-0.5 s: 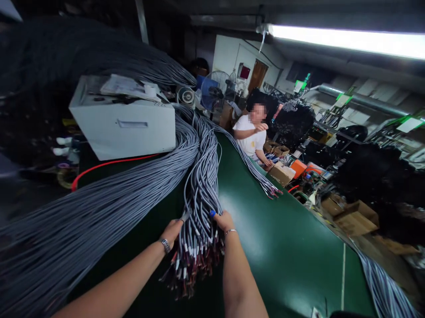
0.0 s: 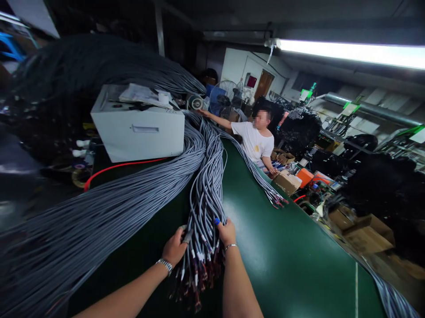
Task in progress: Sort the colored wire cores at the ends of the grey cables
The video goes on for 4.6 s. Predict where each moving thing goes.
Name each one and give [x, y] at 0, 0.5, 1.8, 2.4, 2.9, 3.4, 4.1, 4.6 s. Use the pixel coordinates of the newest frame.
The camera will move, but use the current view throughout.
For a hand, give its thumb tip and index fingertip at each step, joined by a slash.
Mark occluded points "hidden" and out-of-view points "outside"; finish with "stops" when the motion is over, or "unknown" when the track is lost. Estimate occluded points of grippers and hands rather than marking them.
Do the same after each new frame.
grey cable bundle with white sleeves and colored wire ends: [206, 215] [204, 209] [240, 219] [248, 231] [223, 223] [217, 210] [223, 209] [220, 216]
left hand: [186, 237]/[187, 229] [177, 239]/[182, 223] [246, 216]/[239, 219] [293, 267]/[289, 264] [175, 236]/[173, 223] [173, 228]/[175, 214] [172, 230]/[174, 215] [174, 232]/[174, 216]

